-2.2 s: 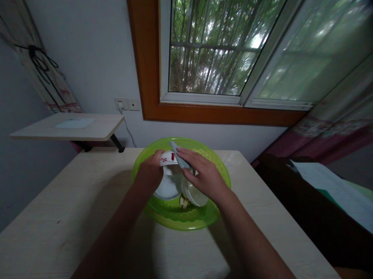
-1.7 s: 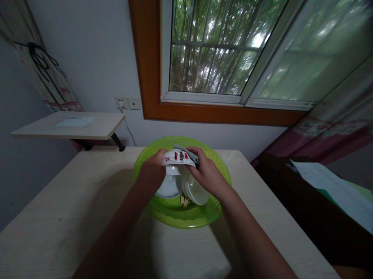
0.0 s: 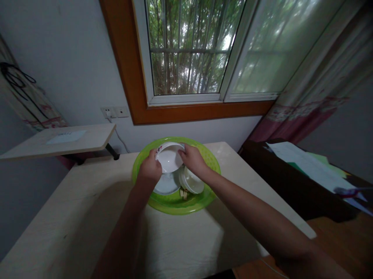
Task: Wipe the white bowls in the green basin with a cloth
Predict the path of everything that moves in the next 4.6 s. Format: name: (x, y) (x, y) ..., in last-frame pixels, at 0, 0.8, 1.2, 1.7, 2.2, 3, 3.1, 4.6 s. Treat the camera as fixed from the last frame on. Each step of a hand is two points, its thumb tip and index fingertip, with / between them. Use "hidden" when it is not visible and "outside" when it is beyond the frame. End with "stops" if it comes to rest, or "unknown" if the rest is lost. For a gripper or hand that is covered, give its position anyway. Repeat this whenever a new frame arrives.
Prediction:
white bowl with red and black markings: (170, 157) (167, 157) (166, 162) (166, 156) (163, 161) (166, 160) (166, 159) (170, 156)
grey cloth: (185, 149) (183, 147) (168, 149) (180, 148) (164, 151) (170, 152) (170, 151) hidden
right hand: (180, 151)/(176, 147) (179, 151)/(175, 148) (174, 155)/(165, 147) (176, 153)/(169, 143) (172, 162)/(160, 146) (173, 160)/(164, 147) (174, 159)/(165, 147) (178, 153)/(175, 147)

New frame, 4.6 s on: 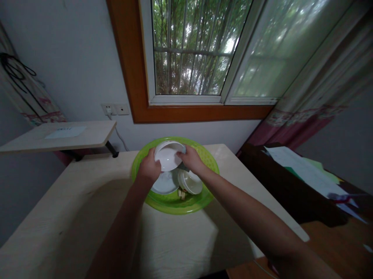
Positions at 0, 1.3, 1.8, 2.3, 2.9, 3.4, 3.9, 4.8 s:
white bowl with red and black markings: (170, 156) (167, 161) (170, 156) (165, 161) (167, 160) (166, 163) (168, 160) (167, 159)
grey cloth: hidden (169, 151) (170, 151) (170, 151) (180, 152) (173, 151) (179, 153) (178, 151)
right hand: (178, 153)/(175, 147) (177, 156)/(167, 147) (177, 155)/(175, 151) (176, 159)/(167, 149) (178, 156)/(172, 149) stops

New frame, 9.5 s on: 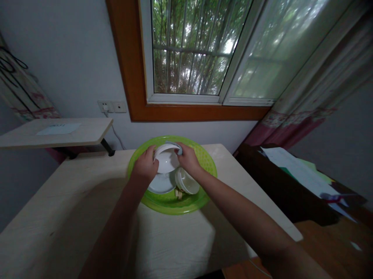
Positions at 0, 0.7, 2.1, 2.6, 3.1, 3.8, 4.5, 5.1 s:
grey cloth: (180, 150) (172, 149) (174, 148) (179, 149) (171, 151) (179, 150) (180, 149) (167, 151)
left hand: (155, 159)/(156, 147) (154, 159)/(157, 147) (153, 160)/(155, 150) (156, 159)/(156, 148) (152, 160)/(155, 155) (155, 162)/(155, 156) (156, 158)/(154, 147) (151, 160)/(154, 152)
right hand: (177, 152)/(170, 145) (177, 155)/(167, 145) (176, 155)/(167, 145) (177, 152)/(170, 145) (175, 158)/(166, 147) (176, 154)/(170, 148) (176, 151)/(170, 146) (170, 159)/(162, 145)

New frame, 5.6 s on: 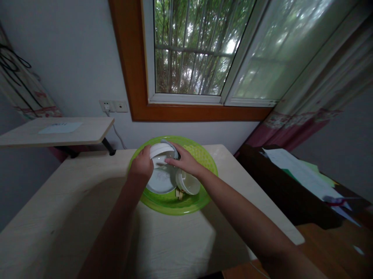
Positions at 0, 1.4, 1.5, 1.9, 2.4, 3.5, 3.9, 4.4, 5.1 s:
grey cloth: (173, 150) (178, 159) (179, 159) (181, 141) (166, 148) (158, 162) (161, 157) (159, 165) (161, 157)
left hand: (148, 158)/(151, 147) (154, 159)/(150, 144) (154, 154)/(150, 144) (156, 149)/(154, 146) (156, 148)/(155, 148) unknown
right hand: (165, 161)/(165, 142) (177, 144)/(168, 142) (177, 144)/(170, 143) (189, 139)/(187, 131) (161, 167)/(159, 165) (156, 188)/(151, 166) (156, 182)/(155, 157) (157, 181)/(161, 171) (156, 189)/(154, 162)

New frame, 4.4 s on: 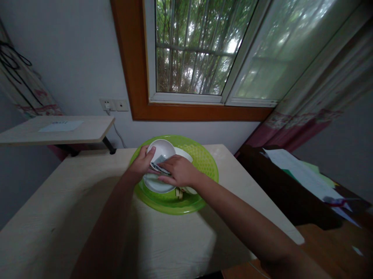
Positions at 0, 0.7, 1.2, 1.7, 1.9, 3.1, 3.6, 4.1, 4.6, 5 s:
grey cloth: (160, 164) (162, 156) (159, 156) (162, 151) (163, 154) (162, 157) (158, 163) (159, 158) (161, 156) (159, 162)
right hand: (157, 181)/(161, 170) (156, 188)/(154, 161) (157, 180)/(157, 161) (156, 186)/(152, 163) (156, 185)/(154, 157) (156, 183)/(157, 156) (157, 180)/(163, 172) (154, 188)/(155, 166) (155, 178)/(162, 157) (156, 179)/(163, 171)

